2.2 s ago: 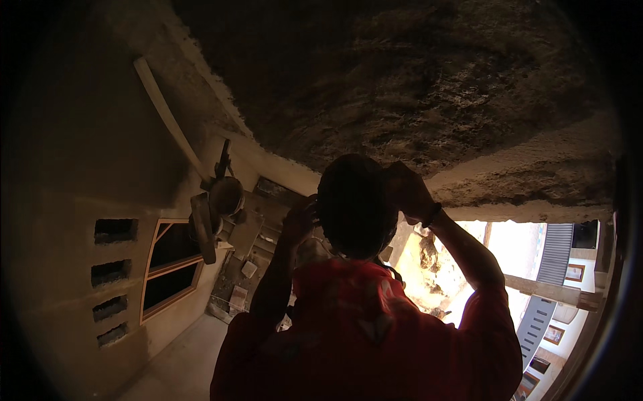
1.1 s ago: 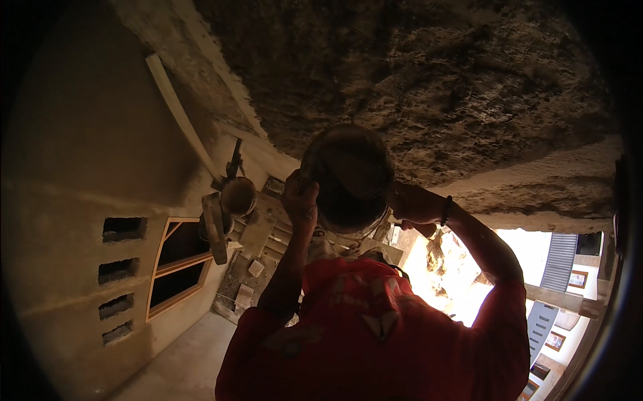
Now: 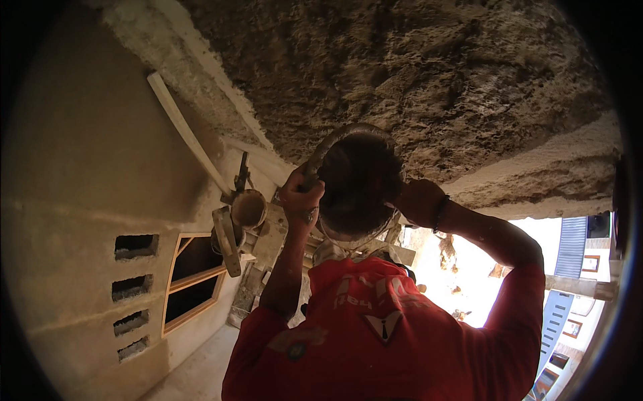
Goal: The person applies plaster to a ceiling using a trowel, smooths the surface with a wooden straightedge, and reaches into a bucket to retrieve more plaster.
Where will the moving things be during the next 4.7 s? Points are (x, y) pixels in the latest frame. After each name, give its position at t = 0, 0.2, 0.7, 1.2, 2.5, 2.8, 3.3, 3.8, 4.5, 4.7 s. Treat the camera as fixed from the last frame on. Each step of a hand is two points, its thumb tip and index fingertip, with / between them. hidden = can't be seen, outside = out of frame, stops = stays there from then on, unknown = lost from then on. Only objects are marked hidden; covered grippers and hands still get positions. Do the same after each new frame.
plaster-coated bucket: (353, 182) (363, 180) (383, 184) (403, 196) (428, 205) (430, 210) (437, 202) (439, 198) (417, 209) (426, 212)
trowel with wooden handle: (382, 198) (385, 196) (391, 190) (430, 203) (435, 209) (415, 226) (432, 213) (464, 207) (575, 168) (500, 215)
left hand: (321, 183)/(316, 173) (331, 179)/(327, 167) (358, 185)/(356, 181) (380, 193)/(370, 194) (405, 199)/(400, 195) (408, 205)/(403, 204) (406, 198)/(406, 188) (406, 196)/(401, 178) (385, 208)/(377, 191) (396, 205)/(389, 187)
right hand: (396, 205)/(393, 202) (395, 197)/(394, 193) (396, 212)/(399, 194) (432, 237)/(434, 216) (436, 231)/(437, 225) (425, 245)/(424, 234) (447, 237)/(449, 228) (485, 230)/(484, 217) (584, 190)/(584, 173) (523, 232)/(523, 219)

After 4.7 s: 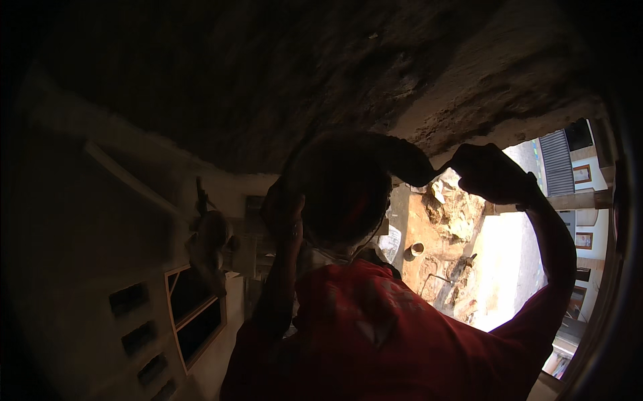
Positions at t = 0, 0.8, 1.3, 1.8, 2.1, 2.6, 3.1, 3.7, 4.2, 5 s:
plaster-coated bucket: (336, 192) (308, 180) (294, 179) (278, 170) (269, 177) (242, 169) (252, 171) (252, 170) (252, 183) (250, 183)
trowel with wooden handle: (422, 167) (363, 172) (333, 175) hidden hidden hidden (282, 200) (296, 142) (343, 105) (284, 185)
left hand: (298, 198)/(285, 182) (269, 187)/(258, 171) (266, 184)/(259, 177) (252, 190)/(242, 178) (243, 194)/(231, 180) (224, 191)/(212, 190) (232, 197)/(222, 200) (208, 204)/(186, 187) (216, 217)/(203, 213) (228, 215)/(212, 210)
right hand: (461, 176)/(455, 161) (349, 195)/(345, 193) (351, 178)/(355, 175) (315, 183)/(314, 184) (310, 190)/(307, 182) (269, 166)/(255, 144) (294, 199)/(290, 192) (359, 164)/(346, 136) (450, 83)/(411, 54) (321, 204)/(314, 193)

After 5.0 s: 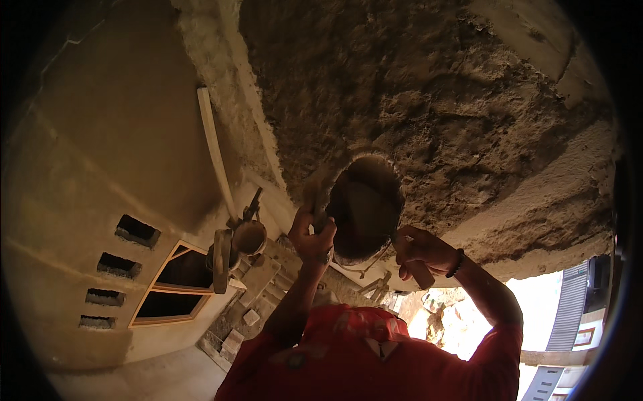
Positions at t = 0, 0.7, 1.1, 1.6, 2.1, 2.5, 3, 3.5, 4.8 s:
plaster-coated bucket: (358, 209) (350, 182) (355, 185) (353, 187) (347, 182) (341, 174) (331, 175) (341, 176) (332, 193)
trowel with wooden handle: (382, 223) (374, 203) (383, 209) (381, 183) (366, 217) (352, 197) (374, 161) (377, 153) (413, 188)
left hand: (326, 220)/(318, 208) (306, 190)/(300, 191) (317, 191)/(309, 194) (323, 194)/(312, 198) (325, 196)/(313, 201) (325, 191)/(313, 199) (314, 191)/(301, 199) (318, 196)/(307, 199) (296, 202)/(291, 198)
right hand: (401, 247)/(396, 239) (393, 219)/(378, 200) (395, 214)/(378, 197) (393, 211)/(390, 201) (382, 228)/(383, 225) (366, 214)/(366, 207) (409, 203)/(403, 181) (396, 191)/(391, 164) (446, 231)/(448, 203)

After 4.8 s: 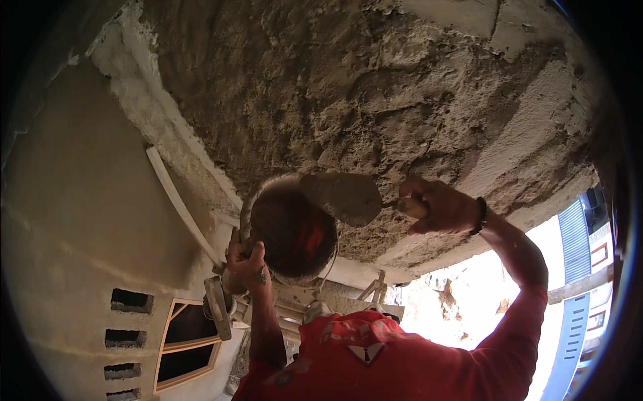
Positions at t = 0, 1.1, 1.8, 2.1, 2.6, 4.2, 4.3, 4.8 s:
plaster-coated bucket: (289, 227) (267, 273) (259, 343) (259, 349) (246, 356) (261, 320) (261, 319) (255, 316)
trowel with wooden handle: (364, 200) (396, 222) (380, 283) (378, 282) (359, 263) (233, 317) stops
left hand: (258, 245)/(252, 243) (243, 290)/(241, 289) (259, 358)/(260, 361) (262, 364)/(265, 370) (273, 372)/(261, 372) (278, 332)/(275, 335) (277, 330)/(274, 333) (267, 327)/(267, 327)
right hand: (409, 233)/(405, 204) (428, 227)/(420, 223) (393, 287)/(393, 282) (389, 285)/(389, 281) (370, 264)/(369, 260) (220, 299)/(218, 299) (219, 299)/(216, 299) (214, 306)/(209, 308)

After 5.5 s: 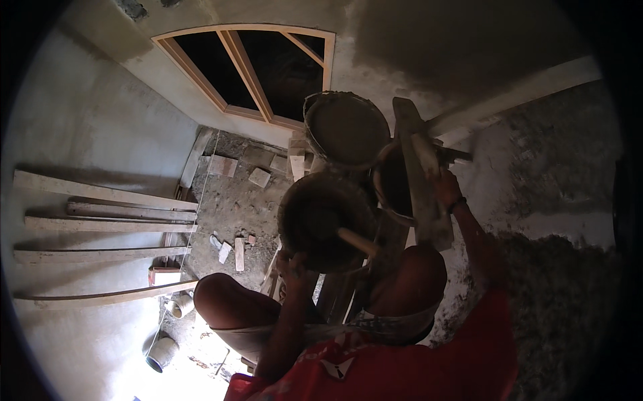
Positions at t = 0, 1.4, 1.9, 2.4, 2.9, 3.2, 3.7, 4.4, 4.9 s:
plaster-coated bucket: (327, 223) (327, 211) stops
trowel with wooden handle: (347, 236) (374, 106) (364, 127) (363, 137) (364, 140) (351, 133) (340, 200) (366, 120) (365, 131)
left hand: (304, 257)/(302, 255) (308, 247)/(309, 240) (308, 239)/(301, 243) (306, 246)/(308, 238) (306, 243)/(306, 235) (301, 235)/(302, 237) (304, 242)/(300, 228) stops
right hand: (427, 174)/(436, 169) (395, 115)/(395, 111) (369, 139)/(371, 135) (370, 143)/(371, 136) (379, 148)/(377, 136) (391, 149)/(388, 134) (375, 207)/(363, 197) (384, 118)/(384, 114) (371, 137)/(376, 135)

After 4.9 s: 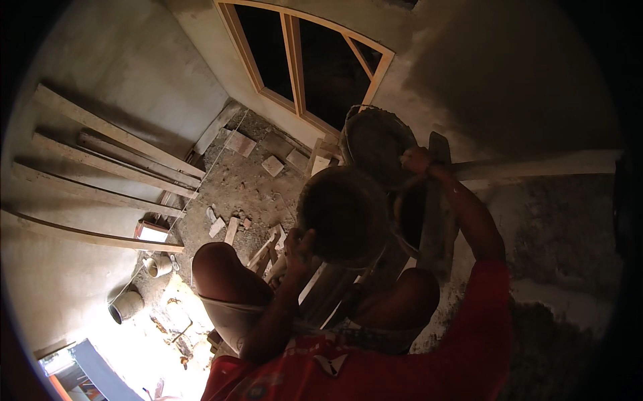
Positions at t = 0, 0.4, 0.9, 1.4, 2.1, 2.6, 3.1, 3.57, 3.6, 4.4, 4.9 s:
trowel with wooden handle: (399, 155) (396, 158) (394, 157) (359, 216) (392, 142) (410, 157) (386, 157) (389, 159) (388, 158) (390, 157) (368, 199)
left hand: (310, 247)/(311, 228) (309, 246)/(313, 231) (308, 245)/(313, 231) (308, 245)/(311, 229) (309, 244)/(310, 227) (314, 237)/(306, 239) (306, 246)/(309, 228) stops
right hand: (404, 163)/(408, 163) (403, 160)/(406, 166) (418, 173)/(414, 171) (398, 228)/(388, 216) (408, 141)/(406, 137) (420, 164)/(421, 157) (392, 166)/(395, 169) (394, 160)/(396, 166) (395, 160)/(397, 165) (415, 171)/(410, 169) (408, 217)/(399, 202)

